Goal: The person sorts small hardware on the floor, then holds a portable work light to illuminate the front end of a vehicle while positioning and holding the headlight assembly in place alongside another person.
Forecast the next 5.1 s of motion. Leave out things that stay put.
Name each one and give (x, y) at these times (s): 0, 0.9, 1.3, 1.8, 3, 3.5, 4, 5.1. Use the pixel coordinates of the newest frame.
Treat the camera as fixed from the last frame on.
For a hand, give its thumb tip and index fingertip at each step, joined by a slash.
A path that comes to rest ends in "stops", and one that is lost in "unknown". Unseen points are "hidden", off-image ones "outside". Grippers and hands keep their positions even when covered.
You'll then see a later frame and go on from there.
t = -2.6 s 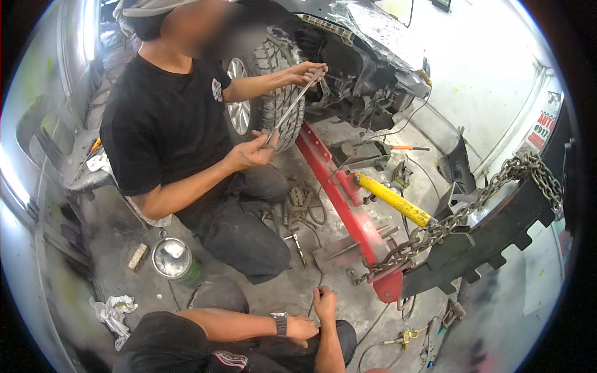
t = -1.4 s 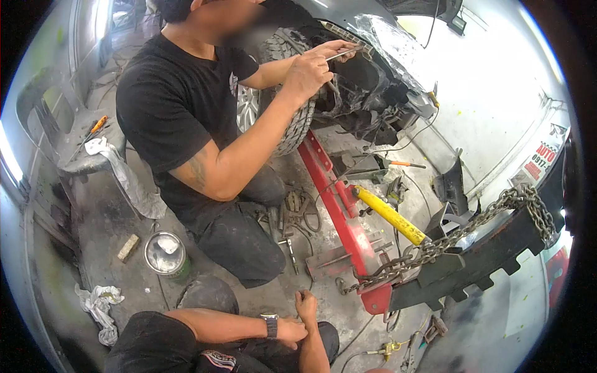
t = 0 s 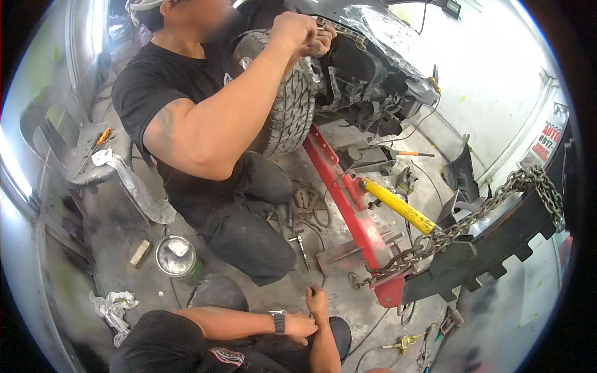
right hand: (307, 288)/(310, 289) (307, 288)/(311, 289) (306, 289)/(309, 289) (308, 290)/(311, 291) (304, 291)/(308, 291) (306, 291)/(309, 292) (362, 265)/(361, 264) (374, 369)/(400, 353)

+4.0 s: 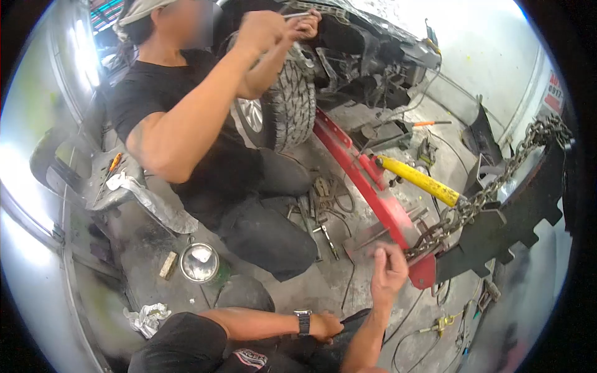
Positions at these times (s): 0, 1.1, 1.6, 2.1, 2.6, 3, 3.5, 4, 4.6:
left hand: (328, 344)/(333, 330) (333, 341)/(341, 331) (334, 342)/(343, 330) (338, 346)/(349, 331) (337, 344)/(351, 331) (337, 341)/(354, 329) (329, 345)/(339, 331) stops
right hand: (379, 250)/(378, 249) outside outside outside/(368, 370) outside/(352, 364) outside/(363, 372) (420, 241)/(418, 232) (385, 276)/(384, 275) (382, 274)/(379, 277)

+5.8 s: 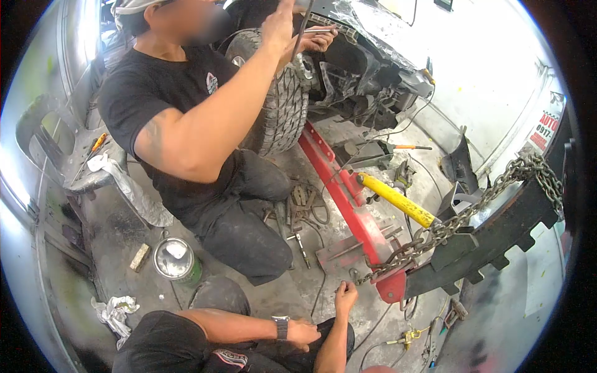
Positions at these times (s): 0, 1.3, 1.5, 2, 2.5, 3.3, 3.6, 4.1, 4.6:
left hand: (303, 351)/(311, 337) (303, 349)/(312, 336) (303, 350)/(312, 337) (302, 350)/(313, 337) (304, 352)/(313, 338) (305, 352)/(313, 339) (304, 352)/(313, 339) (304, 354)/(312, 342) (310, 362)/(320, 352)
right hand: (343, 282)/(342, 286) (343, 282)/(341, 286) (343, 283)/(342, 284) (343, 283)/(343, 284) (343, 284)/(343, 285) (341, 283)/(340, 285) (341, 285)/(341, 286) (344, 286)/(345, 288) (342, 317)/(350, 311)

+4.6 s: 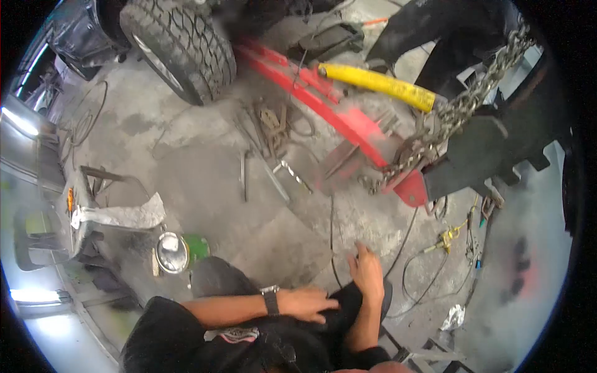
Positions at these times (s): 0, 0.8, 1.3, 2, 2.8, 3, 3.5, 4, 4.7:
left hand: (322, 323)/(334, 307) (276, 343)/(257, 337) unknown
right hand: (351, 256)/(359, 245) (359, 327)/(362, 325) outside unknown

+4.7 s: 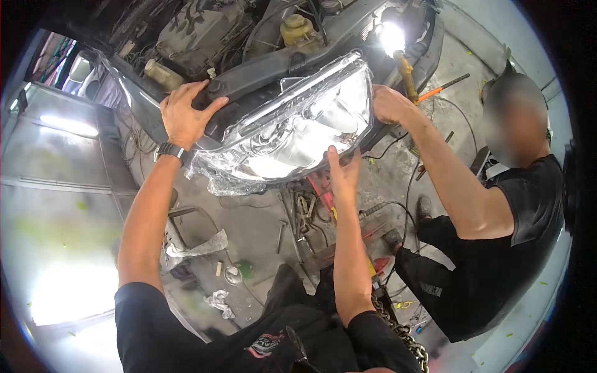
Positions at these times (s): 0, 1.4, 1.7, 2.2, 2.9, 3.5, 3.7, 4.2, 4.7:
portable work light with yellow handle: (400, 58) (400, 58) (400, 58) (400, 58) (400, 58) (397, 133) (393, 136) (390, 140) (370, 165)
right hand: (331, 149)/(355, 144) (307, 231)/(312, 230) (314, 238)/(319, 238) (332, 259)/(336, 260) (341, 258)/(348, 253) (392, 155)/(408, 139) (387, 164)/(401, 149) (384, 163)/(404, 160) (355, 189)/(370, 191)

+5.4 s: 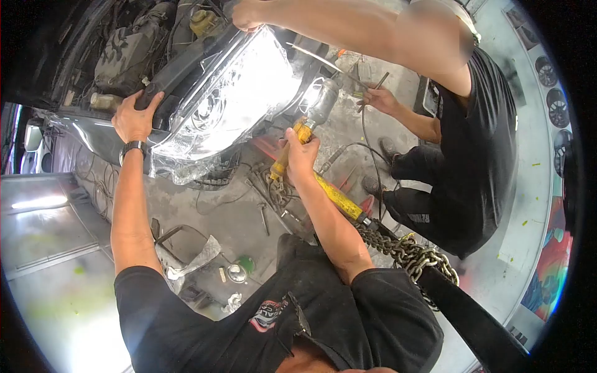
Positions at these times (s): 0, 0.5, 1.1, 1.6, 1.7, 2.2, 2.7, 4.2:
portable work light with yellow handle: (304, 126) (298, 124) (293, 125) (292, 127) (293, 127) (294, 126) (286, 133) (313, 108)
left hand: (161, 95)/(140, 93) (160, 95)/(139, 92) (175, 97)/(146, 86) (167, 93)/(143, 89) stops
right hand: (290, 129)/(301, 132) (285, 128)/(293, 133) (285, 129)/(284, 133) (281, 129)/(280, 132) (281, 129)/(280, 133) (281, 129)/(280, 132) (280, 134)/(282, 137) (296, 118)/(312, 117)

